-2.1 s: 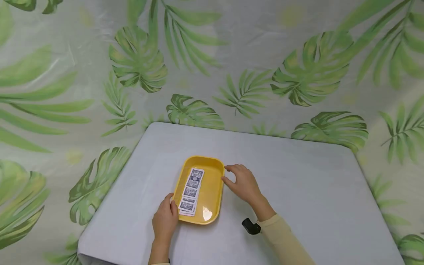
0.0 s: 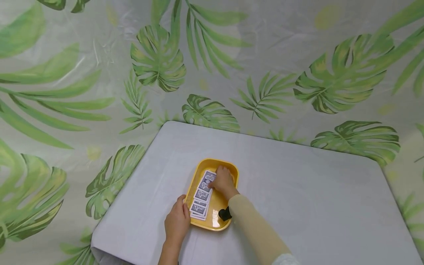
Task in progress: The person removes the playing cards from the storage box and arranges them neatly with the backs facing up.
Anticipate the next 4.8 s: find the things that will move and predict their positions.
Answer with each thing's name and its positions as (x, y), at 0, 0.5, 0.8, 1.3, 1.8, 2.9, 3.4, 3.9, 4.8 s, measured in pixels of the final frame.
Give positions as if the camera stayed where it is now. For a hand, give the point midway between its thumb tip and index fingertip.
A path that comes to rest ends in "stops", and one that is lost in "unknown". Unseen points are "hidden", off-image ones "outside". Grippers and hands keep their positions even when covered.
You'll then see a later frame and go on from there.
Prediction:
blue-backed playing card: (207, 182) (209, 179) (209, 178) (210, 174) (223, 174) (253, 177) (251, 183) stops
right hand: (215, 178) (217, 174) (218, 171) (219, 165) (230, 162) (261, 166) (259, 172) (257, 177) (256, 179)

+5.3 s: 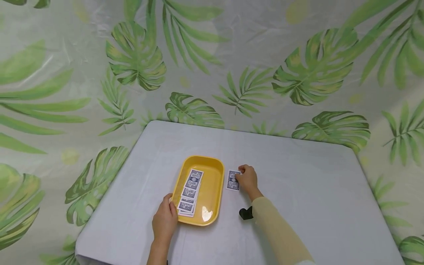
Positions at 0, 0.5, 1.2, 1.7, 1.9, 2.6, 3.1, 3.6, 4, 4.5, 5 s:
blue-backed playing card: (194, 179) (194, 179) (194, 179) (194, 179) (194, 179) (193, 180) (194, 179) (193, 179) (196, 180) (201, 177) (209, 174)
right hand: (240, 172) (237, 166) (224, 157) (211, 161) (208, 163) (203, 172) (204, 174) (204, 170) (204, 168) (204, 164) (216, 160)

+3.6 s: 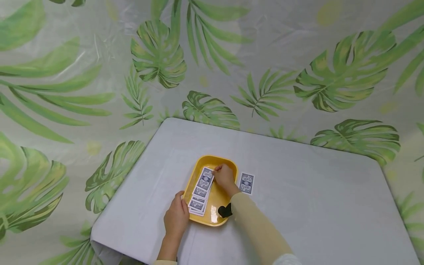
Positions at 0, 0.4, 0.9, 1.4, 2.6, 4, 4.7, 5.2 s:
blue-backed playing card: (206, 179) (209, 180) (214, 178) (223, 175) (259, 182) (265, 186) stops
right hand: (217, 171) (217, 168) (218, 164) (230, 162) (268, 171) (273, 178) stops

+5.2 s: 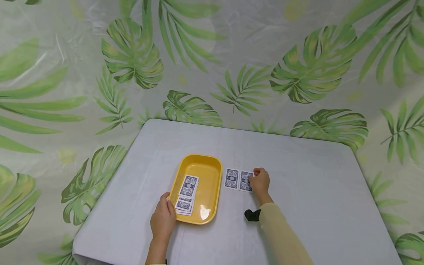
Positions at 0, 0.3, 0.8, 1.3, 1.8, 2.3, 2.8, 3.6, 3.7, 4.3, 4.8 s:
right hand: (254, 173) (254, 174) (253, 172) (243, 163) (228, 160) (214, 159) (206, 162) (198, 172) (198, 174) (197, 180) (197, 181)

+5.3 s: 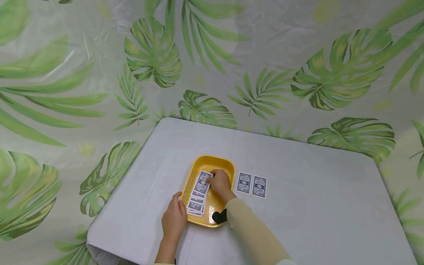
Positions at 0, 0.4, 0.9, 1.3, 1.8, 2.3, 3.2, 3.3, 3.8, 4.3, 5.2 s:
blue-backed playing card: (203, 183) (207, 176) (216, 171) (230, 170) (244, 174) (256, 178) (275, 187) stops
right hand: (211, 176) (215, 167) (226, 162) (240, 160) (255, 164) (267, 168) (286, 180) (287, 181) (286, 182) (284, 183) (277, 179)

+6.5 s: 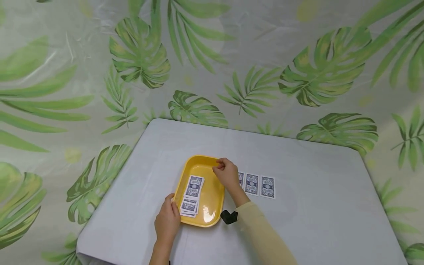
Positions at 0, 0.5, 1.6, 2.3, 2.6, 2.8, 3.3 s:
right hand: (218, 164) (210, 169) (203, 182) (204, 178) (203, 175) (202, 173) (205, 170)

